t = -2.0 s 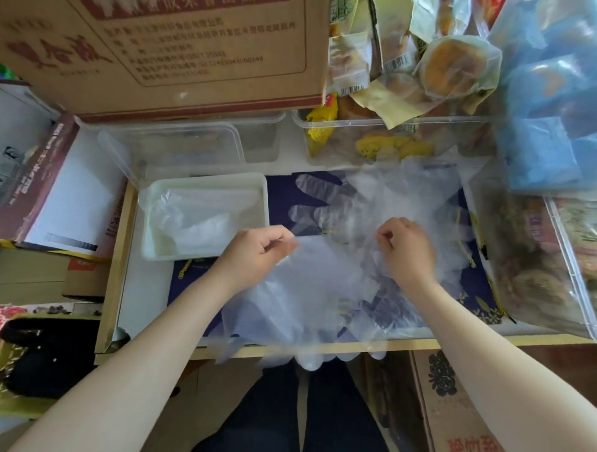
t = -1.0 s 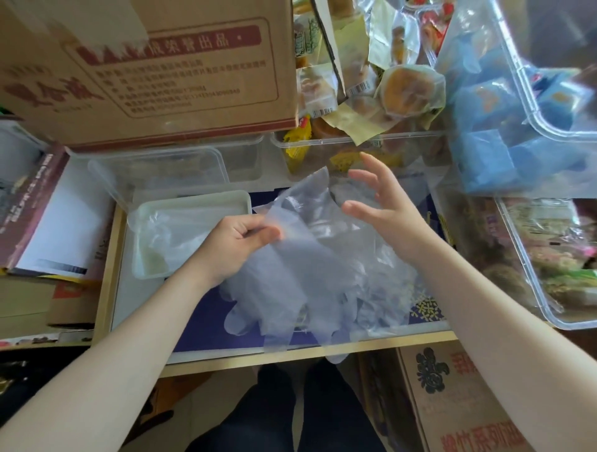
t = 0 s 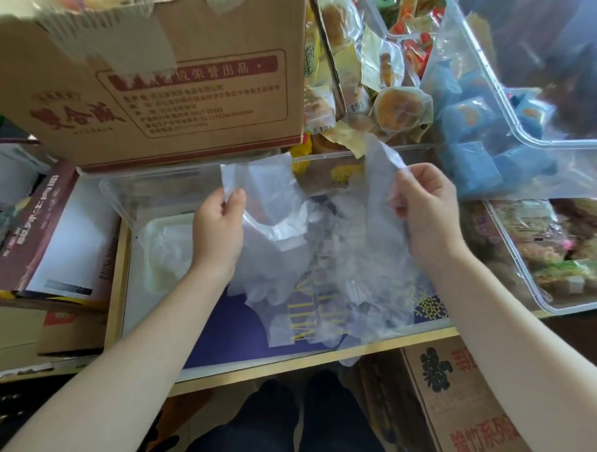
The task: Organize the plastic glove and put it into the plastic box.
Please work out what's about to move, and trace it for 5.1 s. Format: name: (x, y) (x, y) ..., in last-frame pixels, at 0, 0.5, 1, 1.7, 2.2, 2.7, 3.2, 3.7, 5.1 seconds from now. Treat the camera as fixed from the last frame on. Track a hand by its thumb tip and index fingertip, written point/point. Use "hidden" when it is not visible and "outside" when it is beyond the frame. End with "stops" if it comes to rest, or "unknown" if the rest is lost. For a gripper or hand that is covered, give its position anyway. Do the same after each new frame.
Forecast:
bunch of clear plastic gloves: (266, 228) (300, 259) (289, 254) (312, 255) (337, 255) (329, 248) (335, 208) (320, 223) (273, 253)
left hand: (237, 187)/(241, 208) (290, 215)/(309, 227) (268, 217)/(284, 217) (295, 208)/(309, 217) (305, 249)/(308, 246) (296, 237)/(305, 237) (354, 211)/(331, 201) (290, 209)/(315, 212) (203, 248)/(224, 228)
right hand: (397, 172)/(397, 182) (294, 210)/(292, 240) (314, 220)/(332, 197) (350, 234)/(324, 224) (363, 222)/(358, 218) (355, 245)/(353, 245) (341, 225)/(345, 228) (344, 219)/(350, 176) (317, 233)/(304, 230)

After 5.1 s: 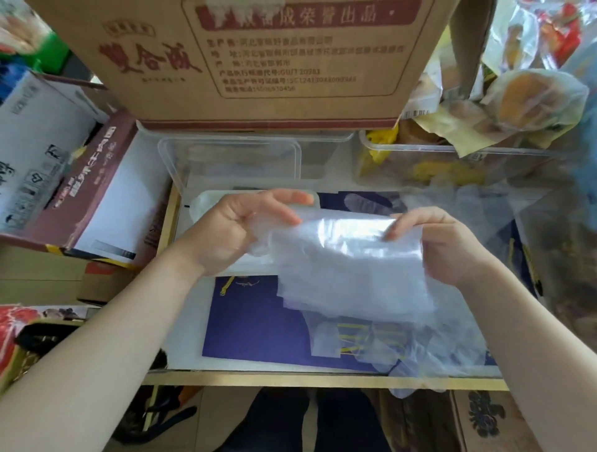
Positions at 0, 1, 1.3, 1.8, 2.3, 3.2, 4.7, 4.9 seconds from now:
bunch of clear plastic gloves: (350, 261) (237, 231) (247, 233) (259, 229) (263, 229) (262, 228) (279, 237) (279, 237)
white plastic box: (254, 231) (257, 237) (265, 236) (272, 235) (271, 235) stops
bunch of clear plastic gloves: hidden hidden hidden hidden hidden hidden (438, 303) (451, 296)
left hand: (265, 238)/(302, 224) (205, 217)/(195, 194) (218, 240)/(230, 226) (256, 258)/(249, 234) (228, 280)/(232, 258) (275, 251)/(270, 221) (405, 272)/(414, 277) (416, 265)/(424, 267)
right hand: (404, 245)/(393, 240) (303, 225)/(299, 221) (279, 232)/(294, 215) (275, 249)/(261, 217) (299, 242)/(312, 229) (283, 250)/(285, 240) (494, 294)/(482, 238) (462, 263)/(463, 264)

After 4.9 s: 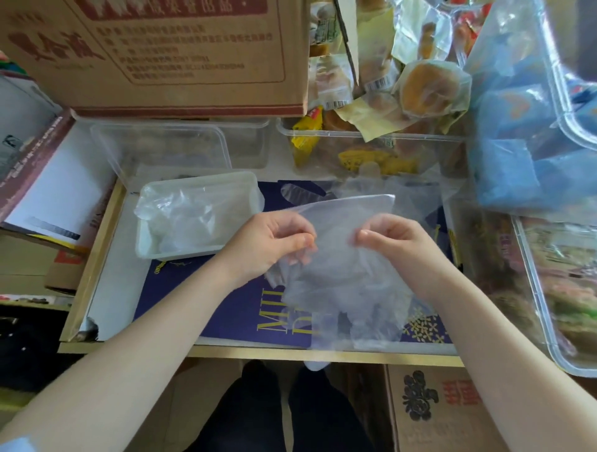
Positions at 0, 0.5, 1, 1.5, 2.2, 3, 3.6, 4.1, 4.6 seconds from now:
bunch of clear plastic gloves: (340, 266) (325, 278) (292, 269) (320, 294) (348, 283) (210, 200) (185, 275) (182, 252) (224, 256)
clear plastic glove: hidden hidden hidden (362, 226) (387, 199) (297, 275) hidden hidden hidden
left hand: (311, 238)/(315, 239) (299, 222)/(297, 226) (270, 204)/(269, 200) (309, 245)/(314, 247) (356, 228)/(351, 233) (187, 134)/(208, 146) (172, 154)/(207, 194) (176, 233)/(171, 240) (224, 230)/(221, 221)
right hand: (353, 235)/(353, 236) (339, 213)/(343, 216) (359, 277)/(367, 284) (397, 235)/(399, 239) (393, 217)/(451, 166) (258, 221)/(271, 232) (180, 201)/(196, 199) (213, 189)/(194, 178) (244, 213)/(242, 214)

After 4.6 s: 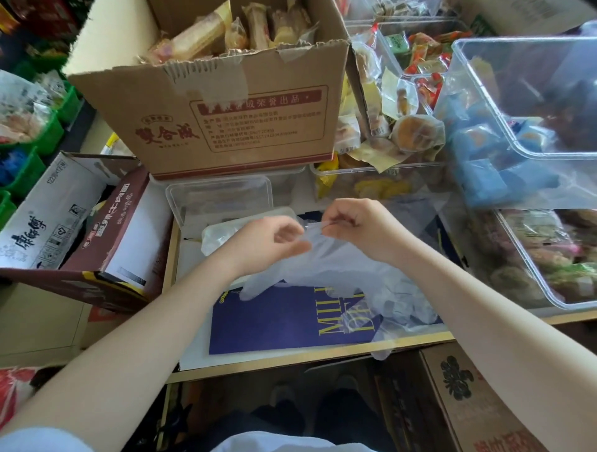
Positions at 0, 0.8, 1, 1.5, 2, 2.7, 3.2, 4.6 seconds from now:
bunch of clear plastic gloves: (312, 263) (329, 276) (337, 284) (342, 252) (311, 218) (337, 257) (356, 251) (329, 260)
clear plastic glove: hidden (385, 254) (387, 254) (411, 221) (356, 278) hidden hidden hidden
left hand: (311, 243)/(304, 238) (319, 239)/(325, 245) (334, 249)/(336, 257) (332, 217)/(334, 227) (312, 174)/(324, 185) (338, 242)/(324, 245) (350, 229)/(343, 231) (279, 205)/(286, 215)
right hand: (323, 229)/(326, 229) (410, 242)/(418, 229) (408, 237)/(417, 227) (437, 190)/(422, 187) (344, 238)/(345, 239) (341, 209)/(339, 200) (352, 211)/(353, 212) (349, 283)/(353, 284)

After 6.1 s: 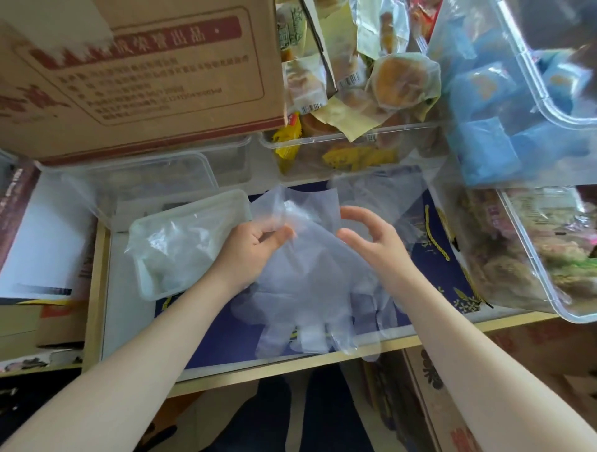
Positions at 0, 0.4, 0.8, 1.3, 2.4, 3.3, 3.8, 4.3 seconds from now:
bunch of clear plastic gloves: (298, 284) (272, 268) (240, 219) (273, 272) (325, 261) (310, 246) (303, 252) (299, 261)
clear plastic glove: hidden (350, 227) (297, 315) hidden hidden hidden hidden hidden
left hand: (292, 227)/(299, 229) (247, 209)/(252, 221) (235, 163)/(243, 170) (266, 199)/(282, 208) (248, 257)/(251, 273) (260, 206)/(263, 216) (232, 199)/(244, 219) (248, 221)/(255, 233)
right hand: (334, 229)/(333, 214) (368, 173)/(360, 179) (254, 280)/(256, 276) (276, 212)/(278, 208) (333, 181)/(325, 181) (363, 223)/(344, 217) (327, 237)/(326, 237) (322, 249)/(322, 252)

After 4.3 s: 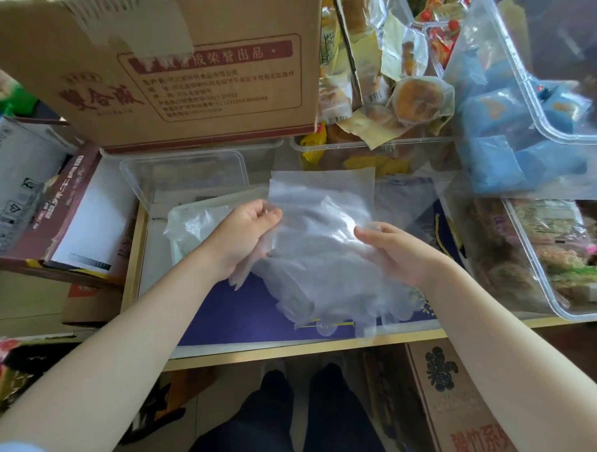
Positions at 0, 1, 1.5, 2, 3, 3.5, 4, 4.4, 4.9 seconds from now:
bunch of clear plastic gloves: (322, 247) (358, 263) (343, 254) (313, 291) (350, 290) (363, 257) (304, 272) (247, 229) (288, 248)
clear plastic glove: hidden (409, 198) (409, 198) (409, 198) (394, 215) (420, 198) (361, 213) (342, 250) hidden
left hand: (279, 210)/(284, 220) (314, 247)/(332, 248) (315, 214)/(314, 221) (308, 235)/(311, 243) (358, 239)/(355, 250) (358, 214)/(355, 227) (302, 224)/(293, 234) (214, 170)/(221, 200) (281, 223)/(295, 224)
right hand: (343, 237)/(343, 240) (381, 251)/(386, 247) (362, 262)/(362, 256) (405, 232)/(422, 219) (402, 218)/(410, 220) (441, 169)/(448, 176) (359, 205)/(368, 208) (360, 204)/(355, 235) (319, 208)/(291, 224)

